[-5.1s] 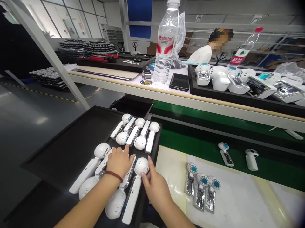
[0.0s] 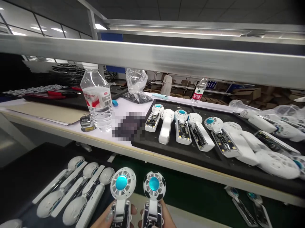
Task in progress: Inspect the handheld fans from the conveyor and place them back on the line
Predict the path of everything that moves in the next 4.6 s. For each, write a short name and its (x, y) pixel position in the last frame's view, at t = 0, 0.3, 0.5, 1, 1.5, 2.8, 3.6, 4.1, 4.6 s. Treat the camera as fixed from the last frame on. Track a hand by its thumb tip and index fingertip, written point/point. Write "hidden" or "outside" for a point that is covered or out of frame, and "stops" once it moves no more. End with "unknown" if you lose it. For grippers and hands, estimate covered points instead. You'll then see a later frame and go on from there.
white handheld fan with blue center: hidden hidden outside outside (13, 167) hidden hidden (42, 153) (42, 153)
soccer-ball pattern handheld fan: hidden outside outside outside outside hidden hidden (7, 176) (7, 176)
white handheld fan with blue center: (241, 206) (241, 206) (241, 206) (241, 206) (241, 206) (241, 206) (197, 220) outside outside

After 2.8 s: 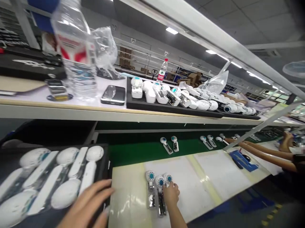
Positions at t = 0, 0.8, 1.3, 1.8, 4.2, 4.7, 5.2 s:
white handheld fan with blue center: (151, 189) (151, 181) (140, 190) hidden hidden hidden hidden
white handheld fan with blue center: (166, 146) (165, 154) (164, 165) outside hidden hidden hidden
white handheld fan with blue center: (175, 144) (175, 144) (175, 144) (175, 144) (138, 148) (146, 160) (170, 174)
left hand: (103, 210)/(110, 192) (154, 186)/(150, 182) (129, 171)/(136, 171) unknown

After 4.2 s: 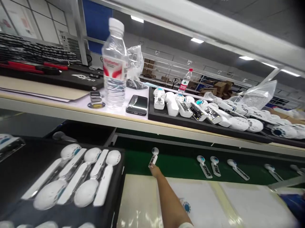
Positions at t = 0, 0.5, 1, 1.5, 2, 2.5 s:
white handheld fan with blue center: (153, 158) (148, 181) (159, 219) (156, 223) outside outside
white handheld fan with blue center: (185, 210) (185, 210) (185, 210) (187, 218) (198, 211) outside
right hand: (149, 164)/(151, 164) (164, 194)/(160, 197) outside/(185, 216) (183, 211)/(185, 208) (198, 193)/(188, 200) (181, 200)/(162, 212)

